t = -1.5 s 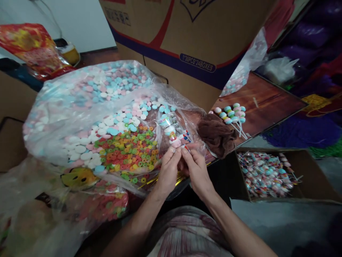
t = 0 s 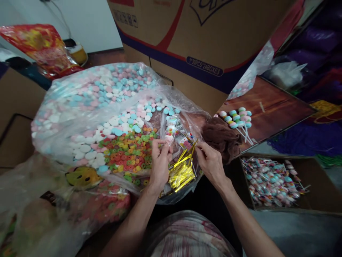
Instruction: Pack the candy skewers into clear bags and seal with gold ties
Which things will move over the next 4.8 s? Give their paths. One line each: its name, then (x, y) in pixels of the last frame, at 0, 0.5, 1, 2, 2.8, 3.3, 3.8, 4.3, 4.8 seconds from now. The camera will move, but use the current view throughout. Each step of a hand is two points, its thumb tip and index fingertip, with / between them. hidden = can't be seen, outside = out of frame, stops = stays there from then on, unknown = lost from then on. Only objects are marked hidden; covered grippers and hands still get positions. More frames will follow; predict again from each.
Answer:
marshmallow candy skewer in a clear bag: (170, 132) (173, 130) (190, 135) (200, 141) (201, 136) (201, 136) (204, 159) (198, 141) (278, 149)
gold twist tie: (193, 148) (186, 137) (195, 144) (192, 152) (199, 151) (204, 154) (205, 151) (209, 155) (267, 167)
left hand: (171, 142)/(165, 144) (175, 141)/(170, 143) (189, 148)/(184, 149) (193, 152)/(193, 155) (197, 153)/(195, 150) (204, 152)/(201, 150) unknown
right hand: (198, 148)/(195, 151) (192, 146)/(188, 149) (190, 153)/(187, 156) (195, 154)/(193, 155) (204, 157)/(197, 154) (204, 155)/(200, 154) (211, 153)/(208, 156) (220, 162)/(211, 160) (262, 174)/(260, 175)

